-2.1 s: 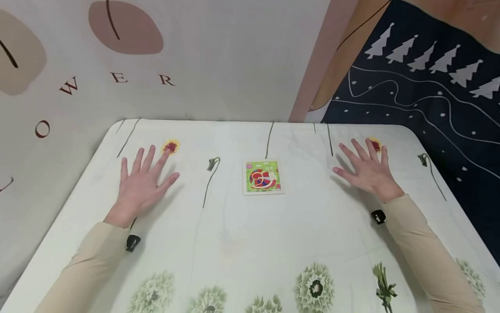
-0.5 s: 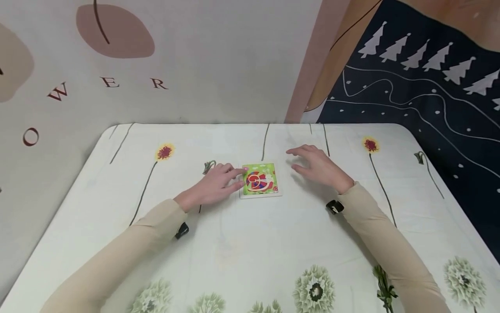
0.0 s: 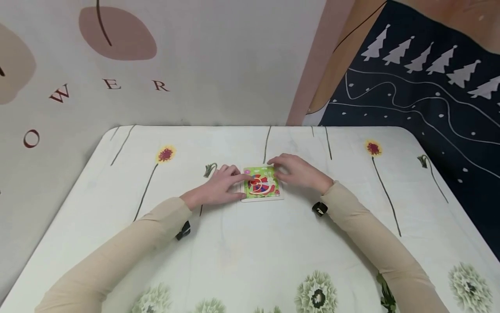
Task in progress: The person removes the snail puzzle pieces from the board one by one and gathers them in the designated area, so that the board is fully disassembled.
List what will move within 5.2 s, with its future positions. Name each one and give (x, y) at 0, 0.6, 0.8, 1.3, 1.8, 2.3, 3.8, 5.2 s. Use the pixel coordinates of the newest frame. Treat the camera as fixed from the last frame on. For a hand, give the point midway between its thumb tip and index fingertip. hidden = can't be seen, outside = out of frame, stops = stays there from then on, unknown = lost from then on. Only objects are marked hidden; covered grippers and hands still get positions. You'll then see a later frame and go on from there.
green puzzle piece with pink flower: (249, 171) (249, 171) (249, 171) (249, 171) (249, 171) (251, 172) (252, 170) (268, 159)
right hand: (265, 169) (250, 170) (247, 171) (244, 170) (244, 171) (244, 172) (245, 166) (264, 153)

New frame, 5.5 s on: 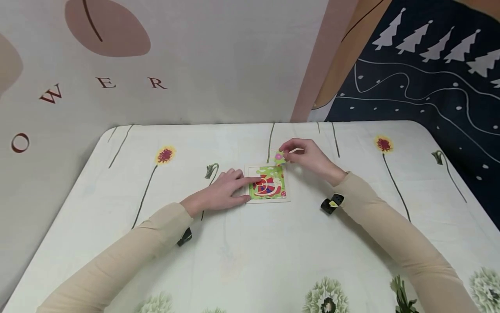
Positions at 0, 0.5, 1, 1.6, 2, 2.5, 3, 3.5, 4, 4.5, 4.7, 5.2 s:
green puzzle piece with pink flower: (280, 158) (298, 158) (308, 160) (313, 158) stops
left hand: (248, 190) (248, 190) (249, 191) (249, 190) (249, 190) (248, 190) (248, 191) (256, 190) stops
right hand: (276, 153) (292, 153) (302, 154) (308, 152) (307, 153) (308, 153) (306, 152) (296, 154) (286, 159) (273, 164) (266, 166) (256, 169)

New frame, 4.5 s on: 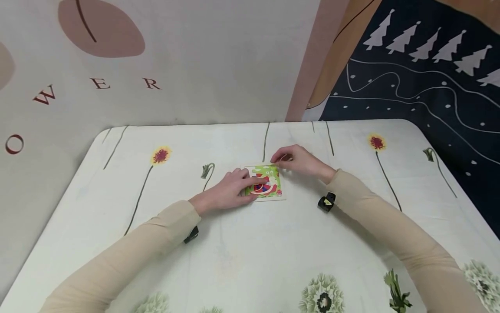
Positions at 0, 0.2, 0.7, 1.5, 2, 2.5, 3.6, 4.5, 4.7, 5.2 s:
green puzzle edge piece with white and red marks: (261, 170) (261, 170) (261, 170) (261, 170) (262, 168) (263, 168) (272, 163) (301, 158) (308, 158) (318, 157)
right hand: (268, 163) (262, 165) (251, 168) (253, 171) (254, 168) (253, 165) (268, 158) (296, 154) (302, 153) (312, 152)

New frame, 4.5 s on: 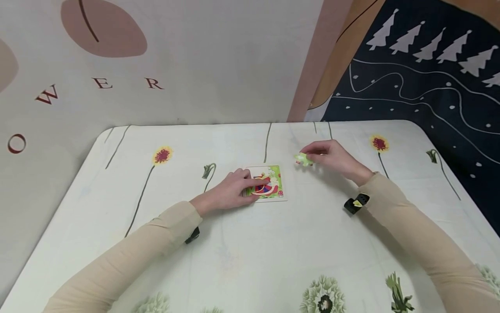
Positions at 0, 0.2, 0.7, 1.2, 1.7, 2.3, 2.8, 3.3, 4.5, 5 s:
green puzzle edge piece with white and red marks: (303, 159) (310, 158) (320, 158) stops
right hand: (297, 154) (304, 154) (314, 152) (317, 152) (316, 152) (316, 152) (307, 153) (296, 155) (267, 169) (266, 173)

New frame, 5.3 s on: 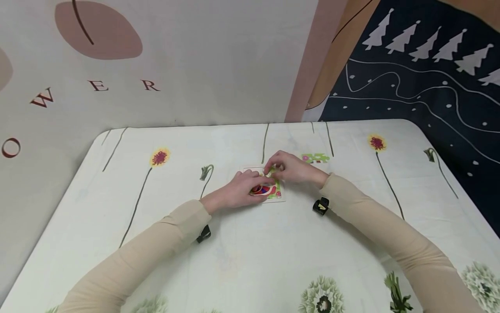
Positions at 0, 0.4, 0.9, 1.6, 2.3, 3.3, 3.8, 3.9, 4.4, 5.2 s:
light green puzzle corner piece: (273, 172) (273, 171) (273, 169) (285, 165) (305, 160) (328, 157) (335, 157) stops
right hand: (263, 175) (268, 170) (270, 166) (282, 161) (302, 154) (325, 151) (331, 151) stops

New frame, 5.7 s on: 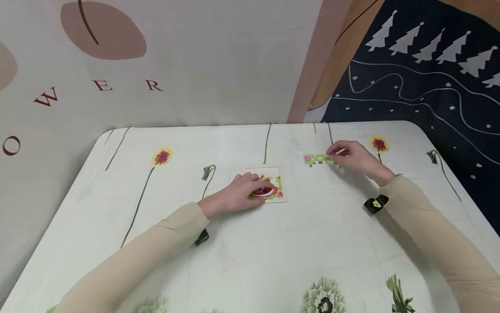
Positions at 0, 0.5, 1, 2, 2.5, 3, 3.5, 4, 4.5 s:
left hand: (262, 195) (244, 195) stops
right hand: (322, 156) (305, 159) (287, 163) (256, 176) (250, 179) (248, 180) (250, 181) (250, 181) (249, 177)

